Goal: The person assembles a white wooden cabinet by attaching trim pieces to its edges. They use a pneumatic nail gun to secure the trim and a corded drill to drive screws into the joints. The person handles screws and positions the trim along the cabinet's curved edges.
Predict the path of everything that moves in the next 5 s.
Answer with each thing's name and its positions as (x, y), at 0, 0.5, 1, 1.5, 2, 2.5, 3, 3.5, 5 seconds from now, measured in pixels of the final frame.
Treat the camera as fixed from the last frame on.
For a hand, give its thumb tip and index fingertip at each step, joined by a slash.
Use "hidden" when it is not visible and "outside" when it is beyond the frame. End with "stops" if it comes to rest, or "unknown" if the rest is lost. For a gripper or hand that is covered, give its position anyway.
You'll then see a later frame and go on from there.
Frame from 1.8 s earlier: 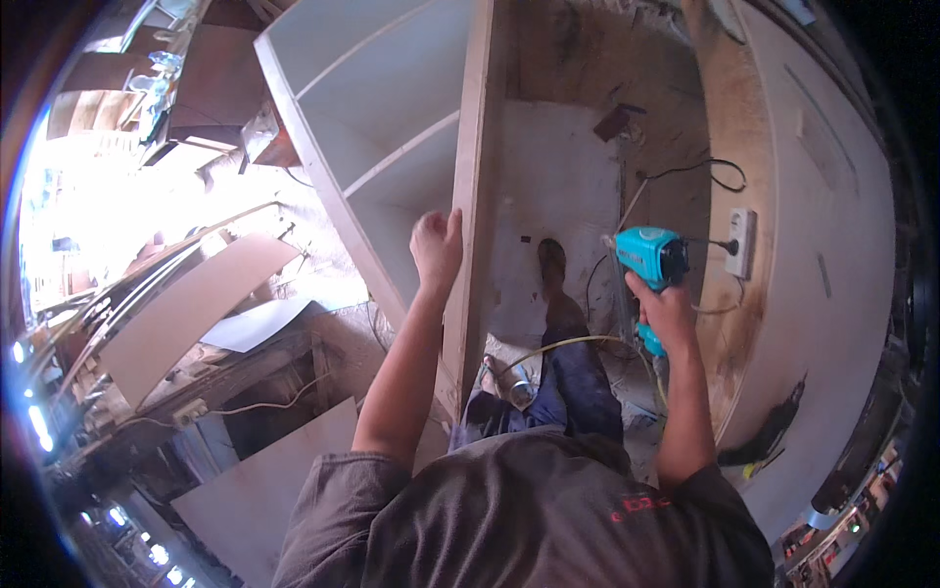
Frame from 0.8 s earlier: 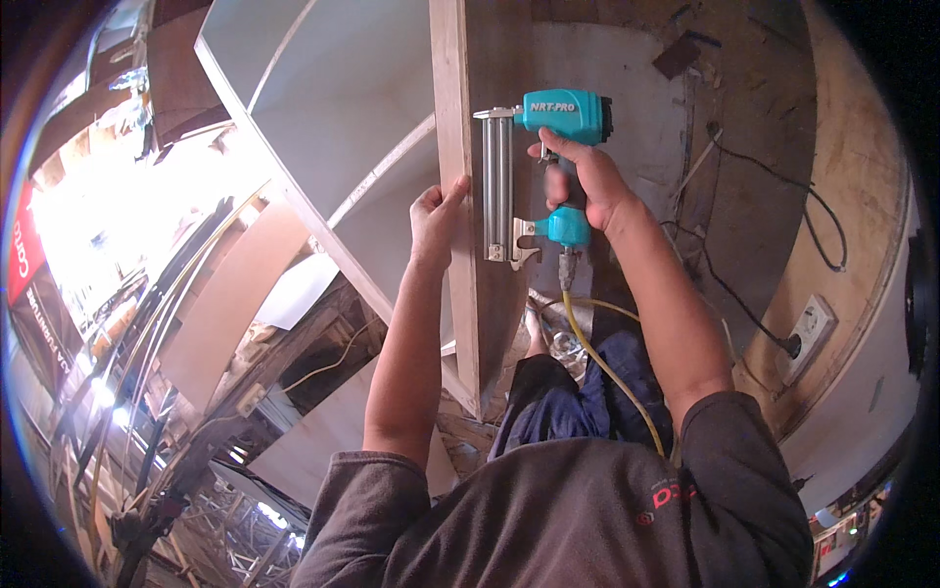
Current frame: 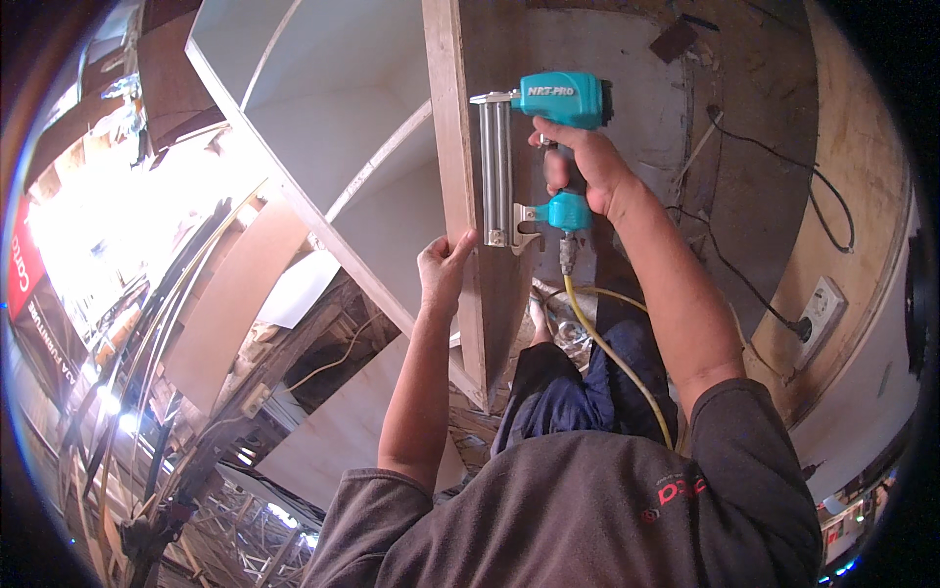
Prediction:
teal pneumatic nail gun: (552, 126) (551, 153) (553, 152) (552, 180) (553, 186) (553, 211) (550, 226) (551, 242) hidden
left hand: (473, 234)/(470, 246) (470, 213)/(471, 221) (470, 207)/(473, 216) (476, 296)/(469, 301) (480, 308)/(461, 320) (479, 306)/(466, 314) (479, 304)/(465, 314) (480, 304)/(465, 317) (493, 298)/(481, 298)
right hand: (535, 122)/(536, 145) (537, 146)/(535, 171) (539, 149)/(541, 171) (539, 176)/(539, 198) (539, 184)/(542, 204) (537, 209)/(539, 228) (537, 225)/(539, 244) (539, 241)/(540, 260) unknown

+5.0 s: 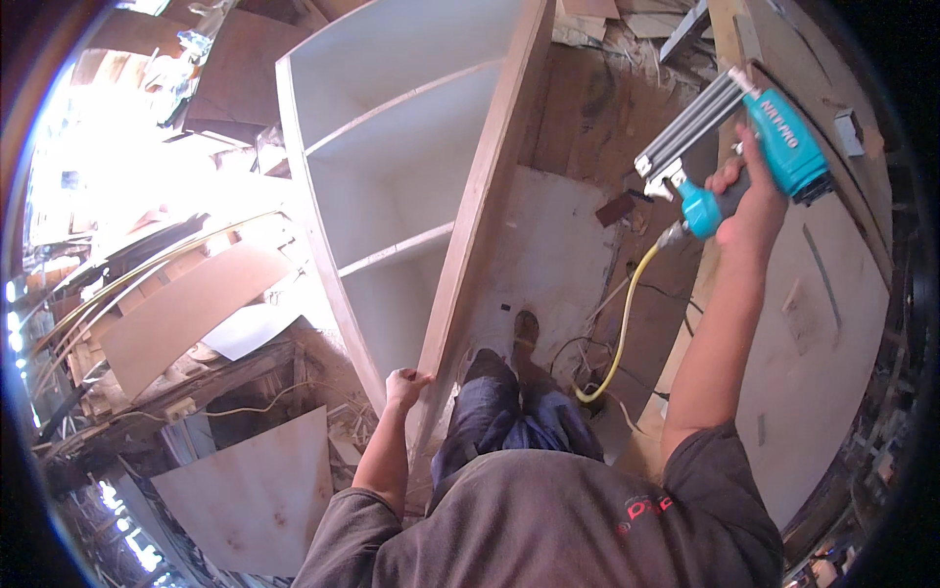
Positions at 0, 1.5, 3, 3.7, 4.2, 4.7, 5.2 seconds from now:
teal pneumatic nail gun: (756, 147) (627, 80) (554, 54) (550, 63) (550, 57) (591, 69) (569, 103)
left hand: (432, 380)/(420, 379) (528, 106)/(506, 103) (529, 100)/(514, 99) (533, 102)/(515, 98) (532, 99)/(514, 98) (512, 117)/(491, 125) (501, 129)/(498, 139)
right hand: (744, 132)/(734, 127) (614, 82)/(617, 91) (551, 65)/(557, 61) (549, 73)/(554, 66) (545, 67)/(553, 65) (578, 66)/(581, 81) (567, 93)/(558, 110)

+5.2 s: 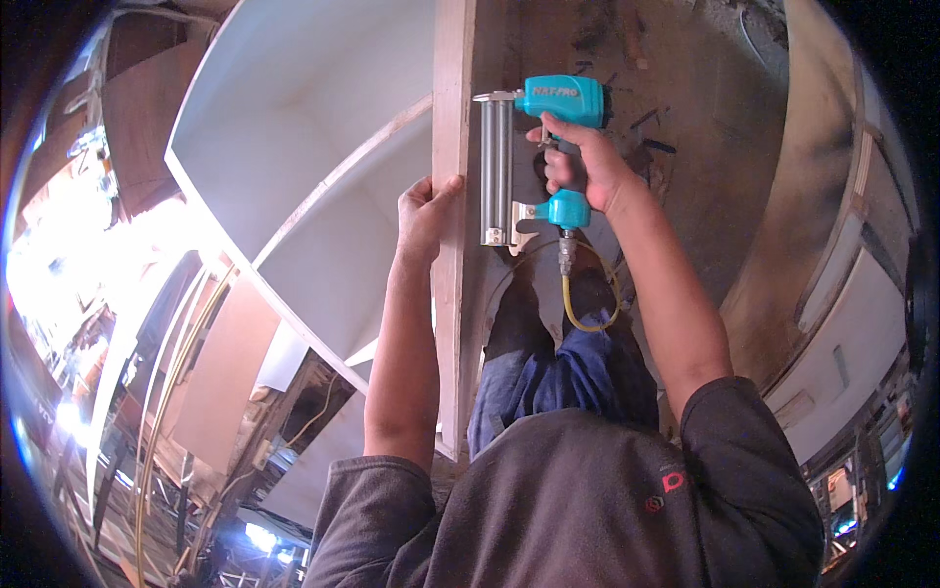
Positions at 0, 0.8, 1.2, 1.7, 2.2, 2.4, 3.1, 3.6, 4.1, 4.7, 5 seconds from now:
teal pneumatic nail gun: (552, 128) (547, 130) (550, 129) (550, 129) (548, 129) (547, 130) (546, 131) (543, 128) (537, 125) stops
left hand: (458, 178)/(459, 183) (444, 196)/(438, 198) (458, 230)/(453, 238) (458, 224)/(452, 236) (460, 220)/(450, 233) (460, 214)/(451, 232) (459, 212)/(437, 205) (457, 271)/(416, 254) (455, 251)/(410, 232) (451, 239)/(401, 221) (451, 226)/(400, 211)
right hand: (546, 115)/(535, 138) (535, 119)/(532, 143) (538, 119)/(536, 144) (537, 121)/(538, 146) (535, 123)/(535, 149) (532, 124)/(534, 148) (530, 126)/(532, 149) (528, 122)/(531, 145) (520, 118)/(524, 144) (518, 124)/(523, 148) (517, 126)/(525, 152)

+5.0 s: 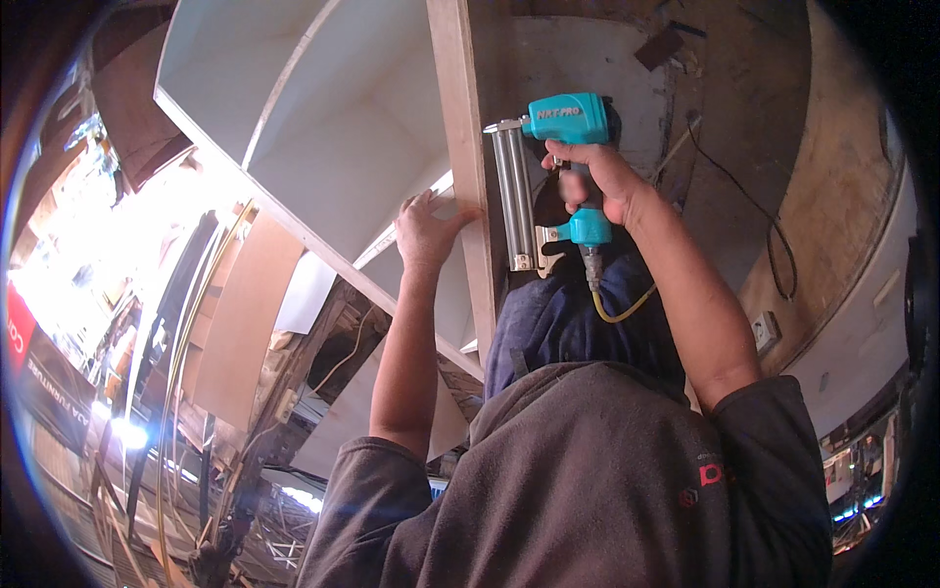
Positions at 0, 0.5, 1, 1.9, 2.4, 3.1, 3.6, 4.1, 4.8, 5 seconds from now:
teal pneumatic nail gun: (562, 147) (569, 146) (701, 5) hidden hidden hidden hidden hidden hidden hidden
left hand: (476, 216)/(426, 195) (469, 222)/(432, 206) (477, 216)/(451, 205) unknown
right hand: (547, 145)/(552, 165) (558, 137)/(556, 156) outside unknown

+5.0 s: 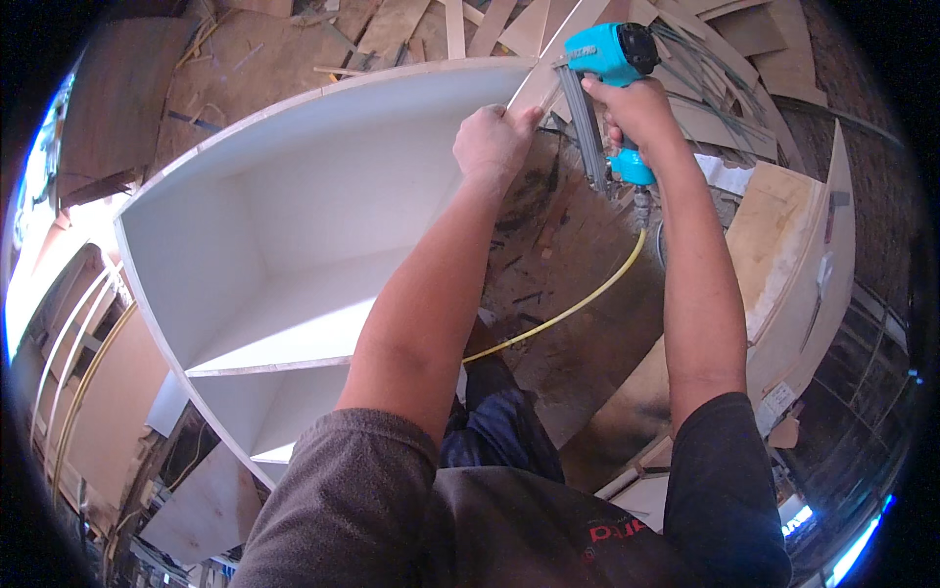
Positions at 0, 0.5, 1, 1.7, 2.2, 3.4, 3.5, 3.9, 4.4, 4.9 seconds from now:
teal pneumatic nail gun: (607, 73) (602, 71) (639, 142) (603, 126) (601, 127) (579, 168) (578, 168) (575, 173) (571, 175) (581, 171)
left hand: (538, 113)/(508, 126) (541, 111)/(508, 125) (531, 110)/(499, 125) (522, 112)/(484, 132) (521, 112)/(482, 132) (476, 170)/(462, 180) (476, 170)/(463, 180) (478, 164)/(464, 176) (481, 148)/(457, 158) (477, 166)/(458, 174)
right hand: (582, 84)/(605, 106) (576, 80)/(599, 102) (635, 127)/(620, 142) (606, 114)/(583, 125) (602, 115)/(581, 127) (577, 156)/(557, 168) (576, 156)/(556, 169) (573, 161)/(553, 175) (568, 165)/(548, 179) (585, 156)/(560, 164)

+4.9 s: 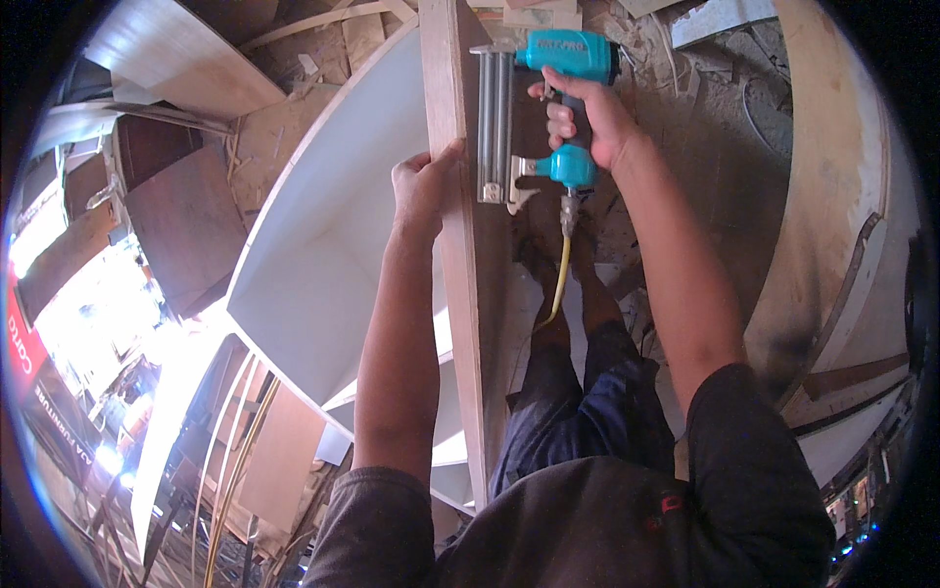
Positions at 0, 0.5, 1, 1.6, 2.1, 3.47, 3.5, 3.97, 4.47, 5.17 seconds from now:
teal pneumatic nail gun: (555, 84) (544, 57) (545, 54) (554, 176) (553, 172) (552, 188) (552, 188) (550, 217) (548, 223) (551, 235)
left hand: (459, 140)/(456, 155) (460, 136)/(457, 156) (460, 130)/(457, 149) (468, 223)/(465, 232) (465, 218)/(463, 236) (470, 215)/(448, 228) (470, 215)/(449, 228) (471, 211)/(448, 229) (468, 224)/(445, 225) (480, 262)/(460, 272)
right hand: (542, 67)/(533, 89) (530, 42)/(523, 66) (528, 41)/(528, 62) (544, 170)/(541, 191) (537, 170)/(540, 191) (537, 185)/(539, 207) (537, 186)/(539, 207) (537, 215)/(538, 236) (536, 223)/(537, 243) (540, 232)/(543, 251)

